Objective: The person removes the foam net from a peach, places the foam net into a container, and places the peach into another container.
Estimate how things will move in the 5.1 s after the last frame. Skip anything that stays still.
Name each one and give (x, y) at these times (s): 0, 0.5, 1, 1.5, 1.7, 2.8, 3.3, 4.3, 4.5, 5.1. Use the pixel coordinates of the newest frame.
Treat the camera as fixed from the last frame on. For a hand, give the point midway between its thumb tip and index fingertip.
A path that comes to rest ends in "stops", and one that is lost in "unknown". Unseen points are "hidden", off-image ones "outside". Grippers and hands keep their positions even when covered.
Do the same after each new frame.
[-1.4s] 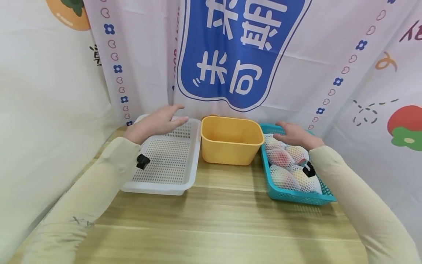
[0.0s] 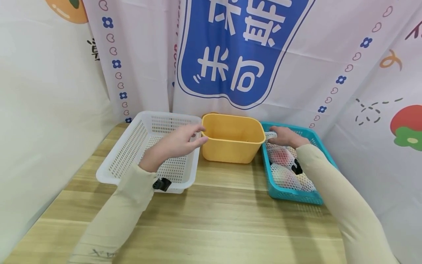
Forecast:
pink and yellow peach: (272, 140) (270, 138) (272, 137) (270, 139) (269, 139) (270, 137) (273, 131) (270, 132) (268, 134) (250, 157)
white foam net: (272, 139) (270, 137) (270, 137) (269, 138) (269, 138) (269, 136) (271, 131) (268, 132) (266, 134) (248, 156)
left hand: (201, 136) (201, 147) (203, 158) (203, 162) (204, 163) (203, 162) (202, 163) (213, 169) (218, 172) (223, 177)

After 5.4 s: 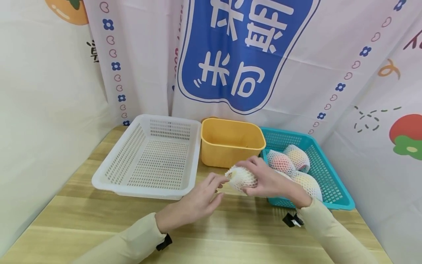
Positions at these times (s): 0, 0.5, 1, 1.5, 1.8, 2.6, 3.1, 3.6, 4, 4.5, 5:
pink and yellow peach: (243, 179) (233, 203) (227, 208) (225, 209) (225, 209) (223, 211) (221, 211) (219, 211) stops
white foam net: (242, 179) (231, 203) (226, 208) (225, 209) (225, 209) (224, 211) (224, 212) (223, 212) (223, 213) (226, 215) (232, 215)
left hand: (221, 187) (215, 200) (212, 205) (210, 211) (209, 211) (205, 209) (206, 214) (207, 215) (208, 211) (211, 216) (216, 212)
right hand: (233, 178) (224, 200) (218, 206) (215, 208) (215, 207) (221, 207) (219, 207) (218, 207) (220, 207) (222, 213) (227, 210)

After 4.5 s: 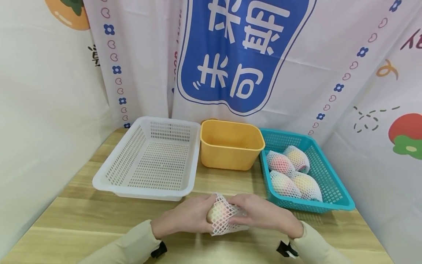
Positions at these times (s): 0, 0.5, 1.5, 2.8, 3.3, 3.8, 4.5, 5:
pink and yellow peach: (218, 213) (215, 212) (213, 197) (185, 142) (180, 126) (178, 121) (167, 128) (160, 132)
white foam net: (226, 216) (231, 216) (250, 192) (229, 137) (221, 126) (221, 123) (217, 129) (215, 136)
left hand: (211, 217) (215, 212) (217, 197) (187, 143) (180, 126) (175, 118) (164, 128) (156, 129)
right hand: (221, 213) (226, 211) (242, 184) (228, 131) (222, 120) (223, 119) (217, 125) (219, 129)

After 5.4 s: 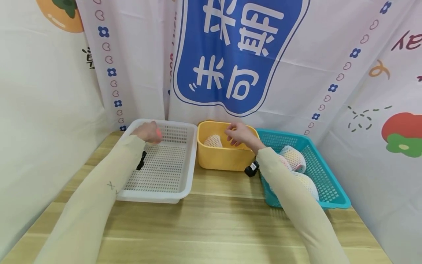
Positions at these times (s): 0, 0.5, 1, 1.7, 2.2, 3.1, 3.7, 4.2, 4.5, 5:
pink and yellow peach: (156, 136) (153, 141) (149, 144) stops
left hand: (151, 136) (149, 138) (154, 138) (158, 135) (164, 135) (176, 149) (183, 164) (188, 178) (190, 182) (193, 185)
right hand: (220, 134) (220, 135) (222, 134) (232, 132) (239, 134) (246, 141) (255, 144) (262, 146) (266, 146) (276, 147)

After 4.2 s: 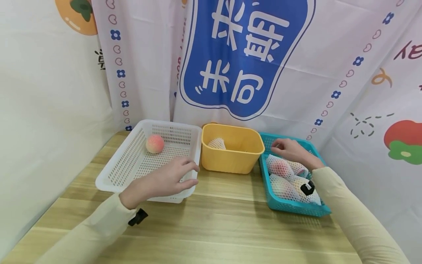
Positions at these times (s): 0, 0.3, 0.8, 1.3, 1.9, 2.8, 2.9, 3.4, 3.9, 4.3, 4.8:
pale yellow peach: (298, 167) (298, 167) (298, 167) (298, 167) (296, 162) (297, 162) (297, 162) (298, 159) (293, 150) (285, 147) (277, 155)
white foam net: (298, 167) (298, 167) (298, 167) (298, 167) (295, 161) (295, 161) (295, 162) (298, 160) (293, 150) (284, 147) (275, 154)
left hand: (193, 177) (195, 181) (198, 184) (195, 186) stops
right hand: (266, 149) (269, 149) (279, 151) (285, 151) (284, 155) (283, 159) (283, 160) (287, 156) (285, 147) (280, 147) (270, 154)

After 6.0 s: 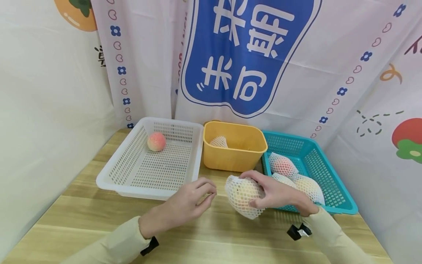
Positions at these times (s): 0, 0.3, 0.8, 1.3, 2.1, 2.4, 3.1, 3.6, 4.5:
pale yellow peach: (246, 196) (241, 206) (235, 215) (230, 219) (225, 221) (223, 220) (219, 220) stops
white foam net: (245, 197) (241, 207) (234, 216) (230, 220) (226, 221) (225, 220) (223, 221) (226, 221) (230, 223)
left hand: (210, 196) (213, 201) (210, 202) (213, 213) (216, 218) (217, 218) (211, 221) (210, 219) (213, 221)
right hand: (239, 190) (234, 200) (228, 208) (224, 211) (217, 212) (217, 210) (215, 210) (214, 211) (219, 217)

